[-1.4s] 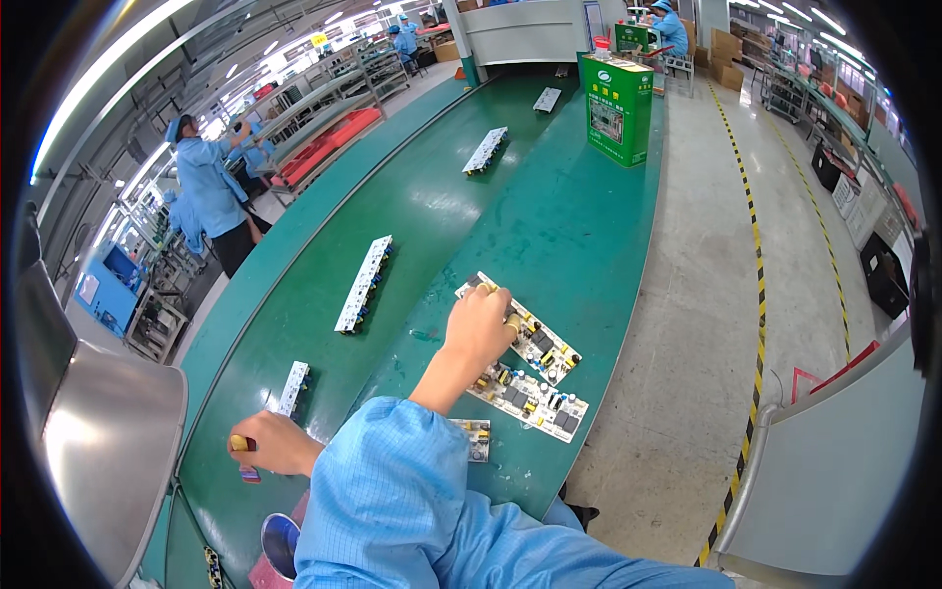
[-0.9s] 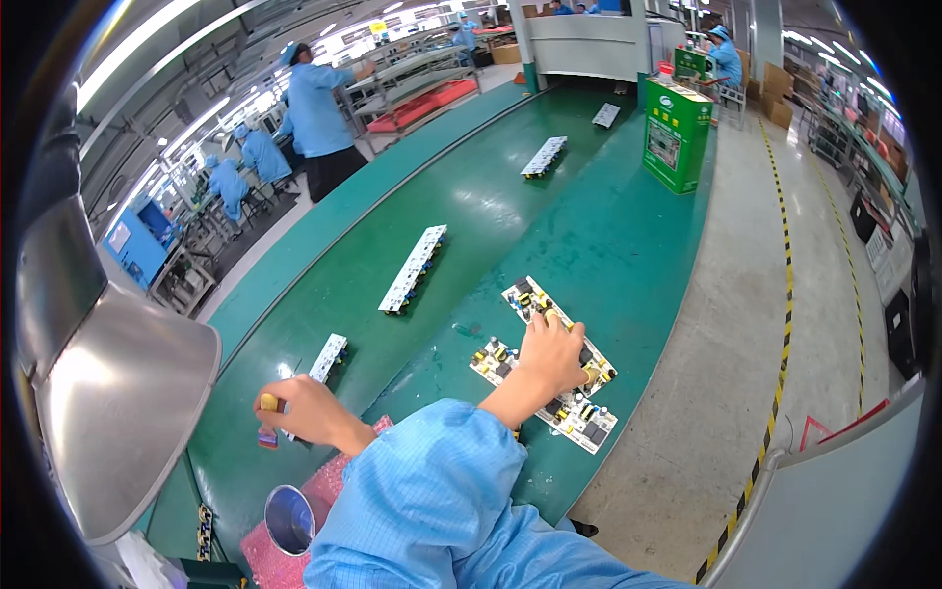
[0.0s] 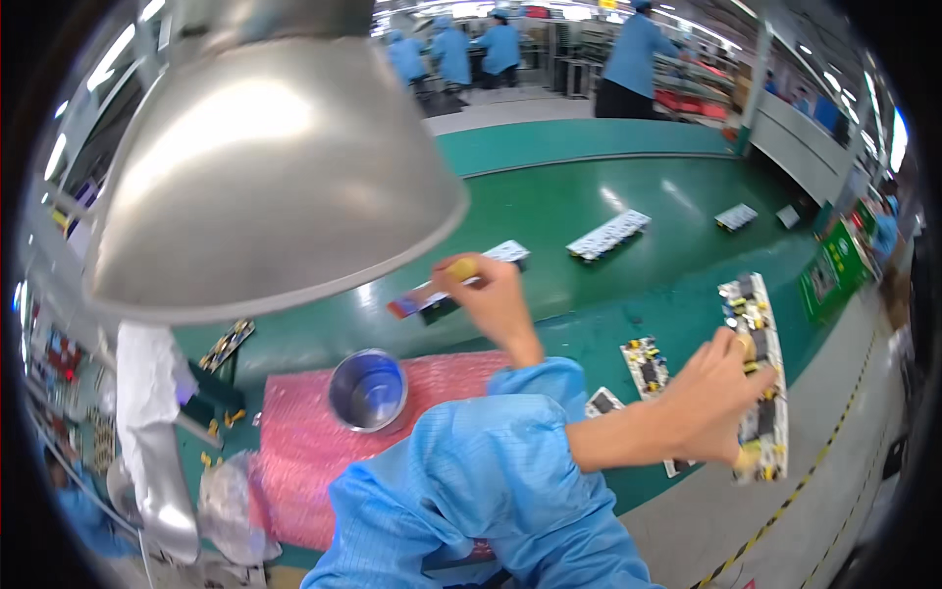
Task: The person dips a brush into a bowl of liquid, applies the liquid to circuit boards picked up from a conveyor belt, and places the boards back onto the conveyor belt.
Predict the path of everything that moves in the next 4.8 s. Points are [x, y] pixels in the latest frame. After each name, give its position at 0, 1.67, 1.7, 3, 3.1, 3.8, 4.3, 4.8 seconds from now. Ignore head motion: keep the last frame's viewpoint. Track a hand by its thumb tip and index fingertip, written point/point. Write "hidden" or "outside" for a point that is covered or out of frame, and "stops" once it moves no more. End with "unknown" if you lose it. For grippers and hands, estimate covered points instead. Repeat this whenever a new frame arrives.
small brush with yellow handle: [434, 286] [373, 345] [374, 345] [389, 322] [377, 329] [389, 325] [378, 336] [402, 324]
long white circuit board: [754, 377] [275, 287] [277, 286] [292, 267] [288, 268] [305, 263] [291, 271] [270, 288]
left hand: [739, 448]/[767, 376] [231, 321]/[270, 296] [233, 317]/[273, 292] [264, 287]/[288, 272] [260, 296]/[281, 280] [264, 289]/[296, 268] [261, 289]/[286, 287] [261, 287]/[289, 280]
right hand: [442, 277]/[441, 271] [378, 332]/[383, 322] [375, 335]/[379, 325] [400, 312]/[405, 303] [387, 315]/[396, 305] [390, 306]/[395, 295] [370, 336]/[374, 324] [409, 295]/[418, 277]

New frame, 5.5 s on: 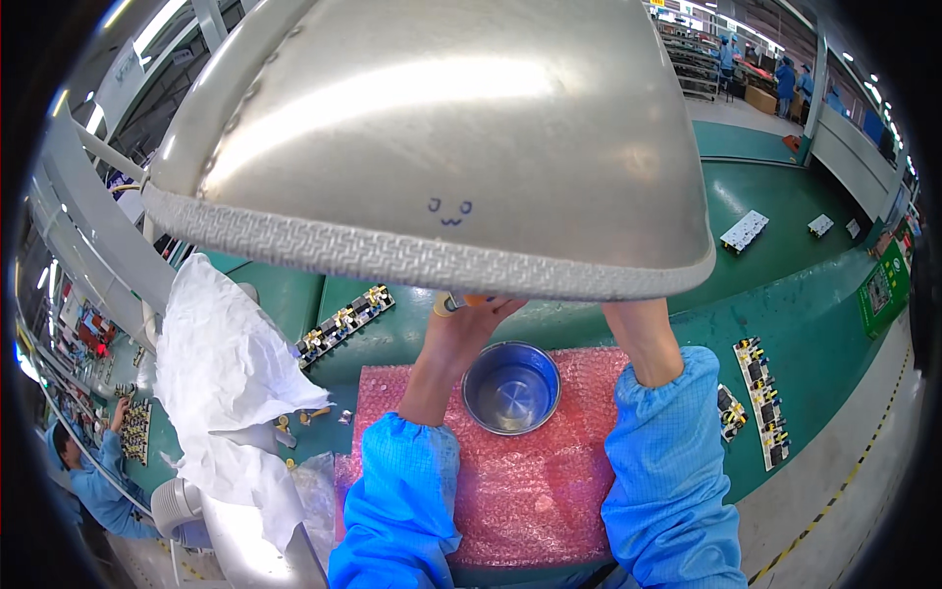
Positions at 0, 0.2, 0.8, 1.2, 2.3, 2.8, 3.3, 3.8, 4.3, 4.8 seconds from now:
small brush with yellow handle: hidden hidden hidden [686, 217] hidden hidden hidden [651, 210] [658, 208] [660, 203]
long white circuit board: hidden hidden hidden hidden hidden hidden [460, 297] [506, 243] [496, 240] [481, 233]
left hand: [451, 270]/[493, 251] [472, 278]/[497, 257] [417, 270]/[462, 248] [389, 279]/[434, 253] [466, 280]/[504, 263] [456, 284]/[494, 266] [423, 272]/[471, 252] [426, 257]/[502, 235] [428, 259]/[493, 234] [423, 255]/[478, 228]
right hand: [608, 238]/[603, 212] [598, 247]/[596, 219] [656, 224]/[650, 211] [662, 213]/[659, 212] [629, 236]/[624, 220] [609, 238]/[612, 207] [657, 223]/[650, 210] [681, 203]/[676, 195] [685, 205]/[679, 195] [685, 217]/[678, 193]

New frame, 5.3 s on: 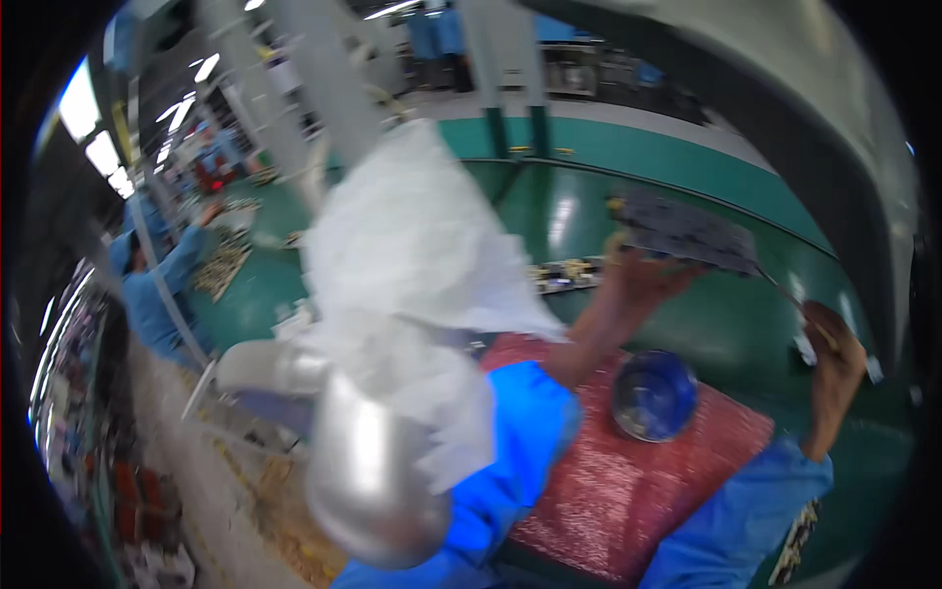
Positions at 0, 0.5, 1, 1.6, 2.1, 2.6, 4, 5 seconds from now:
small brush with yellow handle: [795, 305] hidden hidden hidden hidden hidden hidden [814, 320]
left hand: [629, 236]/[671, 226] [580, 241]/[626, 234] [599, 255]/[634, 248] [582, 253]/[622, 244] [608, 252]/[638, 247] [631, 281]/[644, 266] [623, 267]/[648, 264] [613, 259]/[639, 260]
right hand: [817, 330]/[817, 309] [795, 333]/[802, 316] [784, 325]/[791, 311] [777, 332]/[789, 309] [767, 324]/[781, 309] [768, 325]/[783, 311] [758, 357]/[780, 333] [815, 313]/[810, 313]

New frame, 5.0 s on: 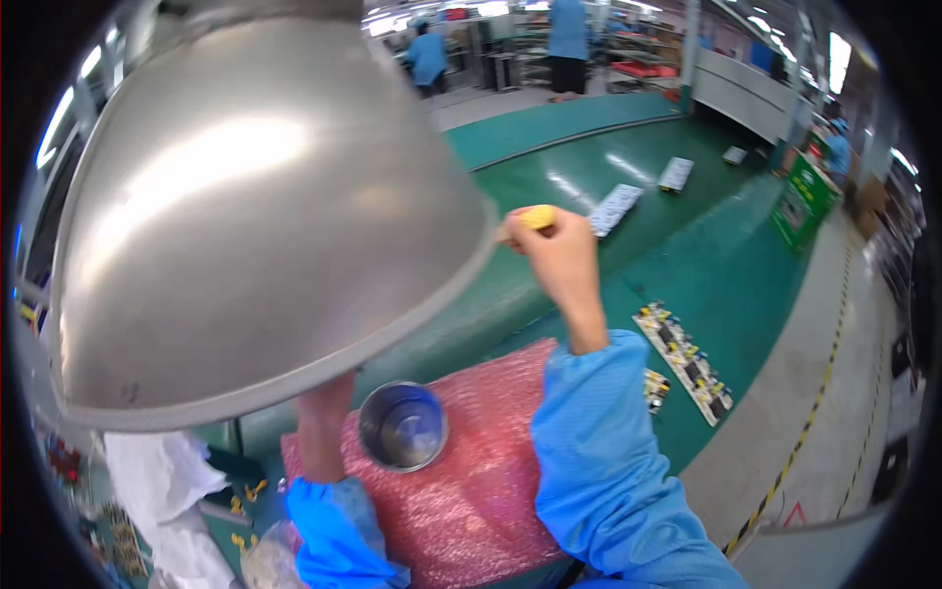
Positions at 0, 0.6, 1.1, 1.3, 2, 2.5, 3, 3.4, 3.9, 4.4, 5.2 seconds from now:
small brush with yellow handle: [523, 224] [512, 223] [520, 222] [522, 218] [513, 226] [508, 225] [510, 228] [482, 253] [445, 294] [396, 361] [391, 380]
long white circuit board: hidden [417, 302] [357, 364] [351, 368] [349, 352] [325, 371] [324, 366] [313, 372] [315, 374] [311, 380] [307, 356]
left hand: [295, 342]/[325, 318] [388, 283]/[421, 282] [354, 351]/[349, 338] [344, 370]/[340, 356] [338, 372]/[332, 368] [337, 371]/[316, 366] [358, 364]/[323, 359] [349, 363]/[316, 359] [354, 360]/[321, 356] [343, 377]/[312, 361] [284, 344]/[301, 339]
right hand: [515, 219]/[516, 221] [530, 207]/[527, 213] [522, 214]/[518, 214] [504, 216]/[503, 217] [534, 209]/[535, 199] [527, 201]/[526, 195] [528, 205]/[528, 195] [497, 229]/[504, 225] [496, 256]/[501, 235] [419, 326]/[416, 302] [381, 368]/[385, 350]

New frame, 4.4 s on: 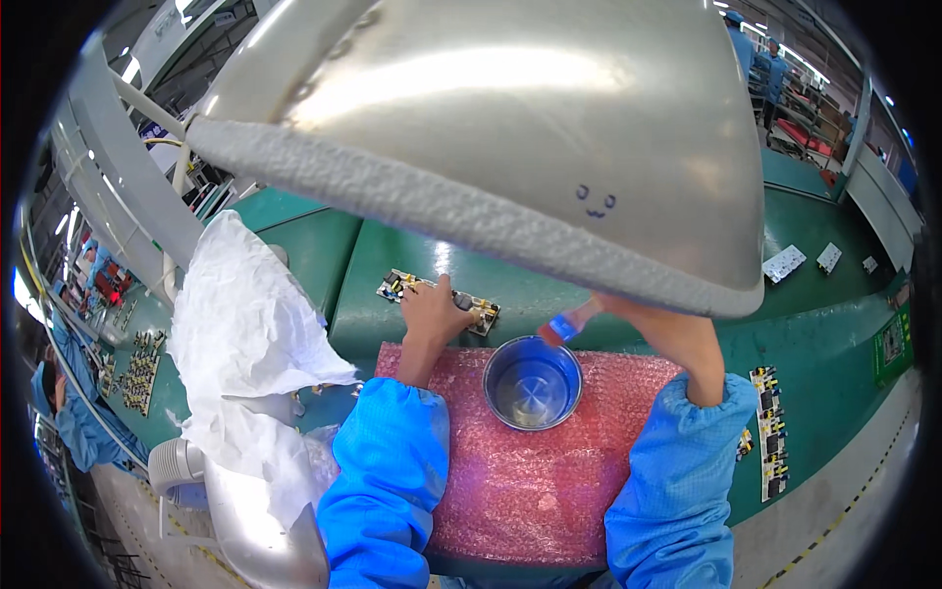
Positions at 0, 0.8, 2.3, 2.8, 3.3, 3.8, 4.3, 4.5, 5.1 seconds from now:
small brush with yellow handle: [574, 318] [560, 334] [575, 350] hidden hidden hidden hidden hidden hidden
long white circuit board: [439, 302] [474, 276] hidden hidden hidden hidden hidden hidden hidden
left hand: [472, 312]/[447, 284] [459, 255]/[472, 258] [451, 268]/[460, 255] [418, 255]/[444, 244] [477, 264]/[501, 253] [478, 268]/[511, 262] [457, 248]/[505, 235] [438, 251]/[487, 235] [457, 257]/[497, 246]
right hand: [612, 295]/[616, 272] [560, 319]/[563, 304] [608, 297]/[605, 284] [672, 243]/[675, 220] [652, 253]/[657, 223] [633, 264]/[640, 237] [682, 238]/[677, 230] [692, 239]/[692, 232] [711, 235]/[706, 226]

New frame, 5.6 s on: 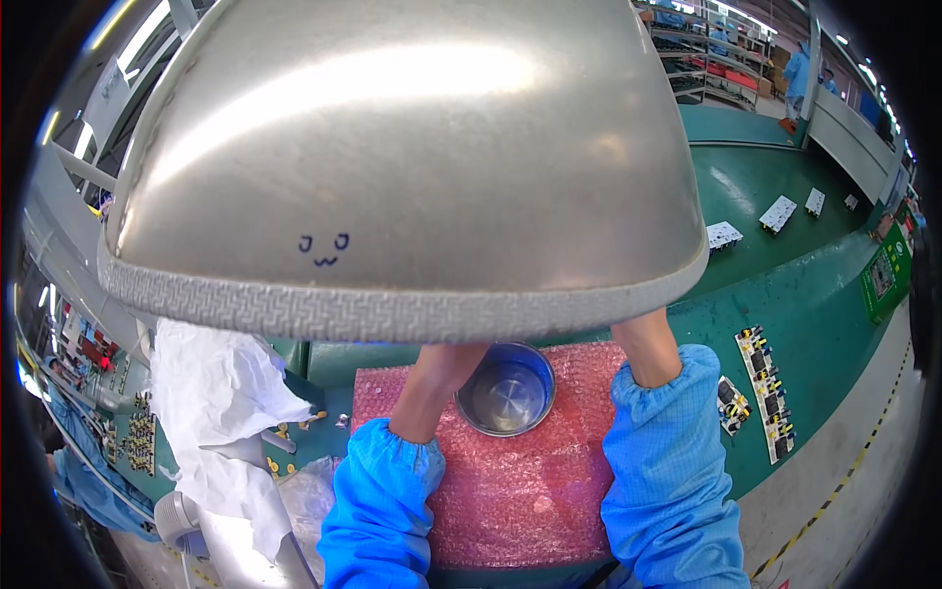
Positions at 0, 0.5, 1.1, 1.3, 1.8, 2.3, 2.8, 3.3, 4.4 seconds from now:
left hand: [448, 285]/[489, 270] [400, 276]/[447, 255] [393, 277]/[435, 253] [405, 275]/[438, 255] [395, 274]/[439, 257] [401, 274]/[443, 258] [408, 275]/[447, 261] [419, 279]/[459, 262] [428, 277]/[464, 258]
right hand: [600, 230]/[602, 201] [658, 215]/[658, 200] [624, 250]/[625, 220] [624, 253]/[623, 225] [604, 256]/[606, 230] [595, 282]/[595, 250] [581, 281]/[590, 254] [561, 291]/[569, 262] [612, 230]/[608, 203]

